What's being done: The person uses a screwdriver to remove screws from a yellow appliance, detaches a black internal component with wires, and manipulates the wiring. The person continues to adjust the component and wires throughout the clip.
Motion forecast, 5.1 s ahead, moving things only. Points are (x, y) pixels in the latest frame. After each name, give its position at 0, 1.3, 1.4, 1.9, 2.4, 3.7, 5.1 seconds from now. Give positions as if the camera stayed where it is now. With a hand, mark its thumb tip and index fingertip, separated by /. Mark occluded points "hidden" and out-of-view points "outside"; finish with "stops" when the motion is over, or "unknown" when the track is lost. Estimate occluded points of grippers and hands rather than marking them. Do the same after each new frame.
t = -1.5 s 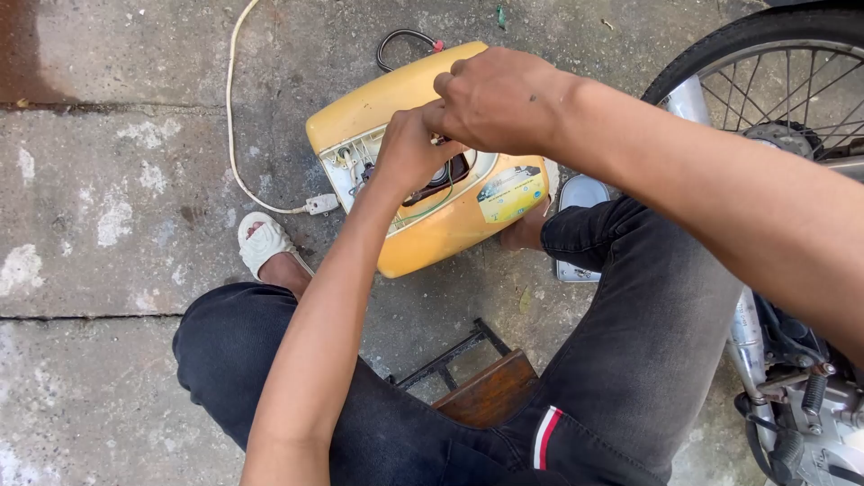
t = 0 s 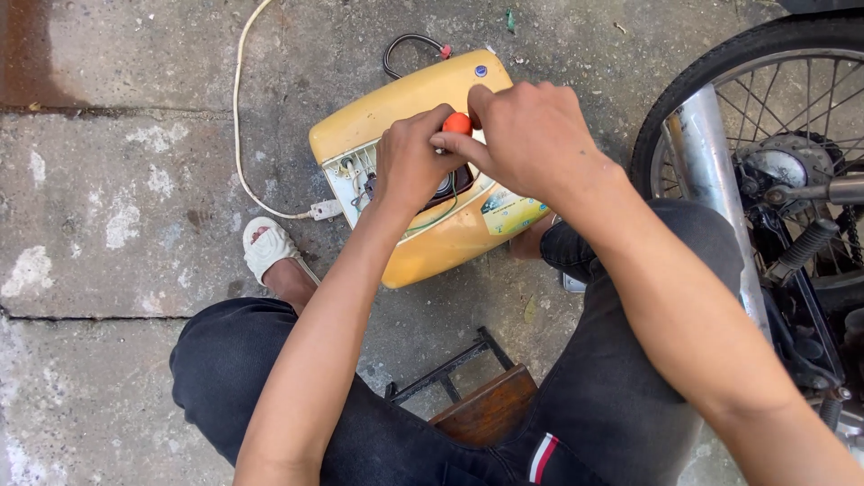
left hand: (461, 149)/(441, 143) (465, 149)/(458, 129) (480, 146)/(452, 124) (465, 146)/(452, 106) (465, 143)/(447, 133) (469, 139)/(440, 125) (470, 147)/(454, 130)
right hand: (441, 139)/(495, 122) (478, 141)/(451, 115) (446, 163)/(463, 112) (452, 160)/(460, 100) (450, 138)/(468, 94) (458, 130)/(479, 110) (466, 122)/(461, 86)

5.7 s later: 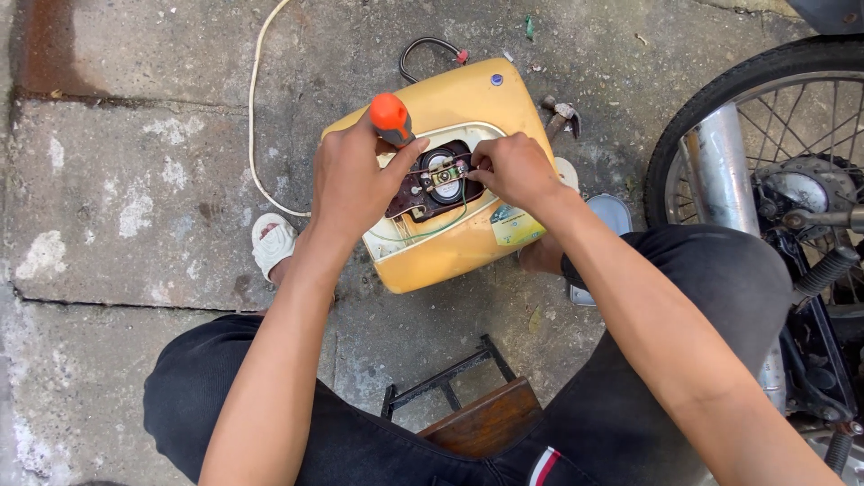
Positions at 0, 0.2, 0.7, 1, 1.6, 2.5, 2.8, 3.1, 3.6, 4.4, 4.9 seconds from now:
orange and dark blue screwdriver: (393, 121) (377, 126) (370, 128) (367, 129) (366, 130) (367, 129) (368, 129) (369, 127) (371, 125) (432, 171) (418, 153)
small metal clip: hidden hidden hidden hidden hidden hidden hidden hidden (473, 170) (484, 196) (472, 172)
left hand: (414, 142)/(393, 141) (403, 148)/(380, 146) (397, 148)/(376, 146) (396, 150)/(374, 146) (394, 150)/(374, 147) (395, 150)/(373, 144) (395, 149)/(376, 144) (397, 149)/(375, 143) (400, 147)/(380, 140) (471, 199)/(472, 183) (451, 170)/(455, 170)
right hand: (478, 174)/(478, 165) (466, 173)/(468, 163) (469, 170)/(462, 164) (469, 169)/(468, 163) (468, 170)/(465, 161) (467, 168)/(472, 164) (472, 168)/(470, 167) (470, 163)/(473, 160) (481, 173)/(480, 164) (487, 211)/(500, 198) (492, 203)/(509, 189)

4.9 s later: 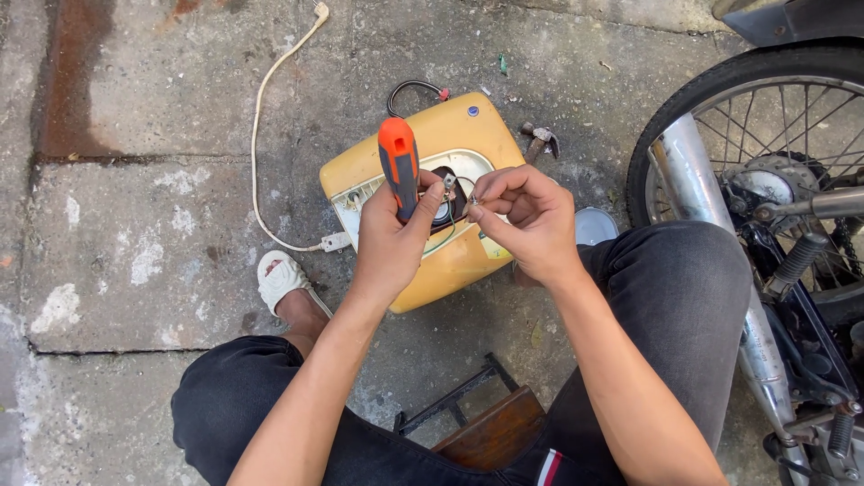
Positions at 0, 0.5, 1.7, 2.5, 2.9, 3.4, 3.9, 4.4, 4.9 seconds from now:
orange and dark blue screwdriver: (401, 173) (360, 168) (386, 227) (758, 226) (398, 191) (308, 184) (372, 179) (380, 193) (417, 130)
small metal clip: (450, 185) hidden (421, 231) hidden hidden hidden hidden hidden hidden
small screw: (473, 200) (499, 177) (621, 276) hidden hidden hidden hidden hidden hidden
left hand: (431, 184)/(435, 185) (396, 181)/(402, 180) (416, 236)/(413, 237) (722, 214)/(763, 204) (447, 191)/(444, 184) (346, 179)/(349, 175) (403, 189)/(391, 185) (393, 211)/(392, 197) (353, 247)/(341, 227)
right hand: (469, 210)/(483, 197) (501, 182)/(507, 170) (622, 277)/(617, 272) (756, 224)/(765, 225) (606, 300)/(607, 304) (679, 188)/(679, 184) (447, 157)/(433, 137) (387, 211)/(361, 171) (441, 107)/(432, 76)

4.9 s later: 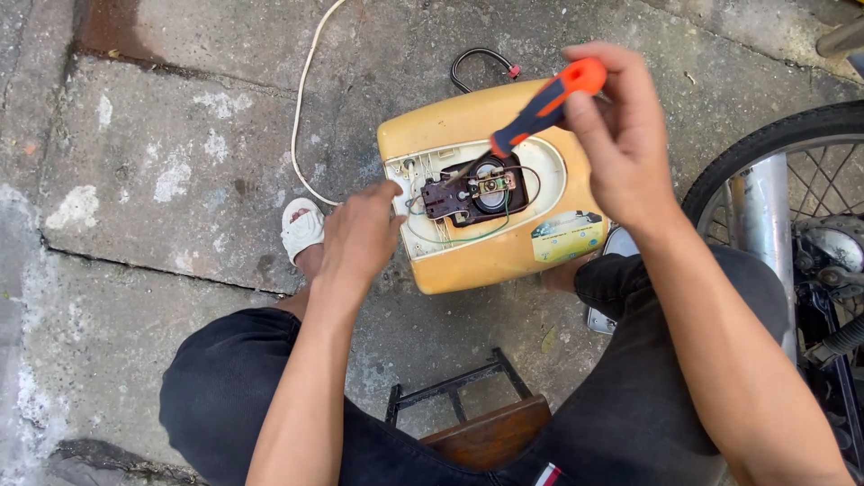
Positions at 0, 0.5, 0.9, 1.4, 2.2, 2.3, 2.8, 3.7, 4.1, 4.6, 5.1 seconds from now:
orange and dark blue screwdriver: (533, 116) (620, 111) (650, 132) (660, 140) (497, 180) (492, 178) (494, 183) (480, 183) (482, 155) (470, 153) (461, 153)
left hand: (406, 221)/(396, 197) (440, 222)/(433, 185) (449, 219)/(435, 181) (446, 220)/(434, 178) (445, 221)/(435, 179) (446, 221)/(435, 179) (444, 221)/(435, 180) (440, 223)/(435, 188) (438, 218)/(437, 192) (446, 221)/(430, 178) (428, 227)/(438, 187)
right hand: (573, 97)/(571, 58) (651, 52)/(618, 46) (677, 75)/(647, 70) (685, 82)/(663, 83) (483, 190)/(500, 194) (475, 187)/(494, 195) (481, 195)/(488, 191) (476, 196)/(482, 193) (473, 170)/(474, 157) (464, 174)/(475, 164) (461, 175)/(469, 161)

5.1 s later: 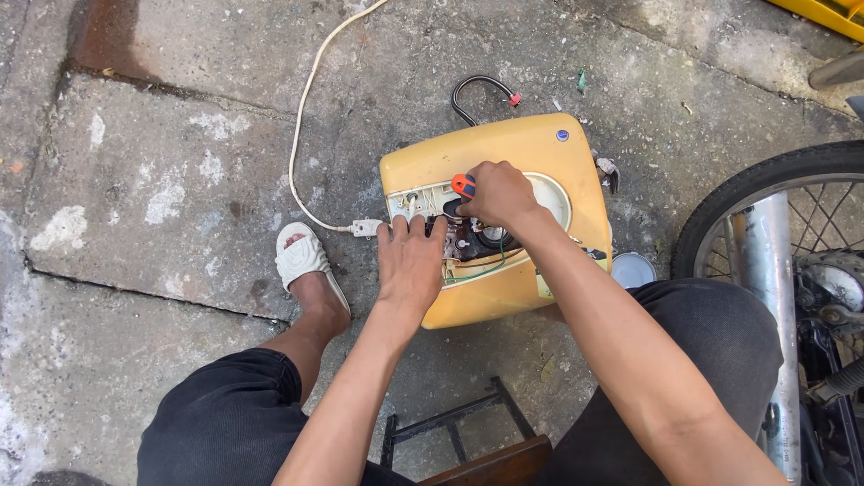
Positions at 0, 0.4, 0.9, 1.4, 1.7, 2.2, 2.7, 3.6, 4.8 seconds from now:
orange and dark blue screwdriver: (464, 186) (484, 198) (465, 193) (478, 199) (477, 199) (482, 197) (700, 146) hidden (559, 198)
left hand: (431, 262)/(441, 222) (425, 261)/(442, 225) (423, 259)/(442, 223) (428, 262)/(443, 230) (430, 266)/(442, 230) (435, 268)/(443, 227) (446, 266)/(439, 218) (443, 255)/(435, 214) (474, 214)/(480, 208)
right hand: (465, 209)/(473, 194) (466, 209)/(463, 188) (467, 213)/(464, 190) (472, 211)/(455, 208) (473, 209)/(454, 208) (475, 215)/(467, 208) (666, 147)/(658, 136) (680, 355)/(684, 352) (516, 213)/(513, 209)

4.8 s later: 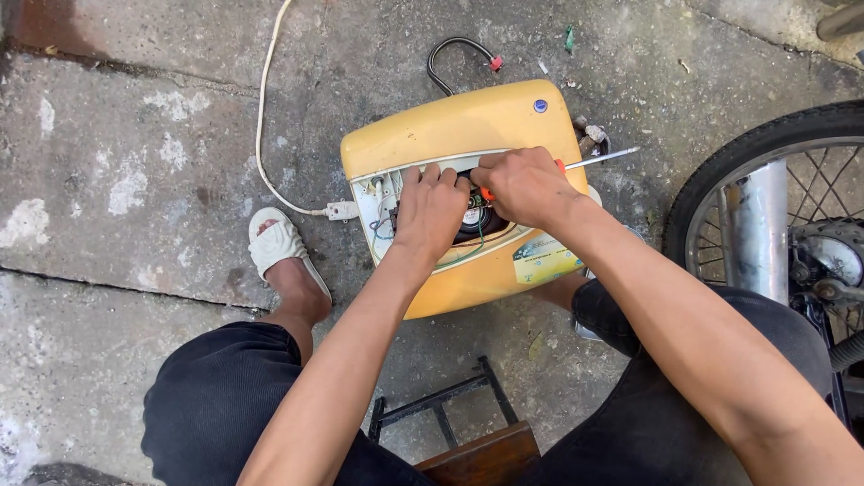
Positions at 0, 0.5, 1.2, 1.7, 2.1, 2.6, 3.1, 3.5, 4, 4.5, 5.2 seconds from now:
orange and dark blue screwdriver: (543, 177) (526, 161) (536, 174) (587, 189) (603, 196) (599, 204) (584, 185) (648, 190) (617, 166) (588, 148) (537, 167)
black component with wires: hidden hidden hidden hidden (437, 209) (426, 206) (421, 209) (403, 194) (383, 227) (430, 231) (422, 227)
left hand: (452, 197)/(458, 190) (446, 196)/(456, 190) (447, 194)/(453, 193) (449, 195)/(455, 193) (454, 194)/(447, 197) (440, 186)/(430, 189) (436, 246)/(410, 179) (408, 228)/(394, 179) (391, 260)/(381, 205) (403, 256)/(427, 207) (384, 230)/(389, 229)
right hand: (497, 194)/(493, 190) (480, 166)/(488, 165) (486, 192)/(493, 192) (528, 198)/(528, 190) (548, 201)/(536, 178) (541, 204)/(531, 178) (543, 192)/(537, 146) (594, 180)/(590, 140) (571, 162)/(568, 128) (541, 140)/(537, 110) (499, 178)/(499, 143)

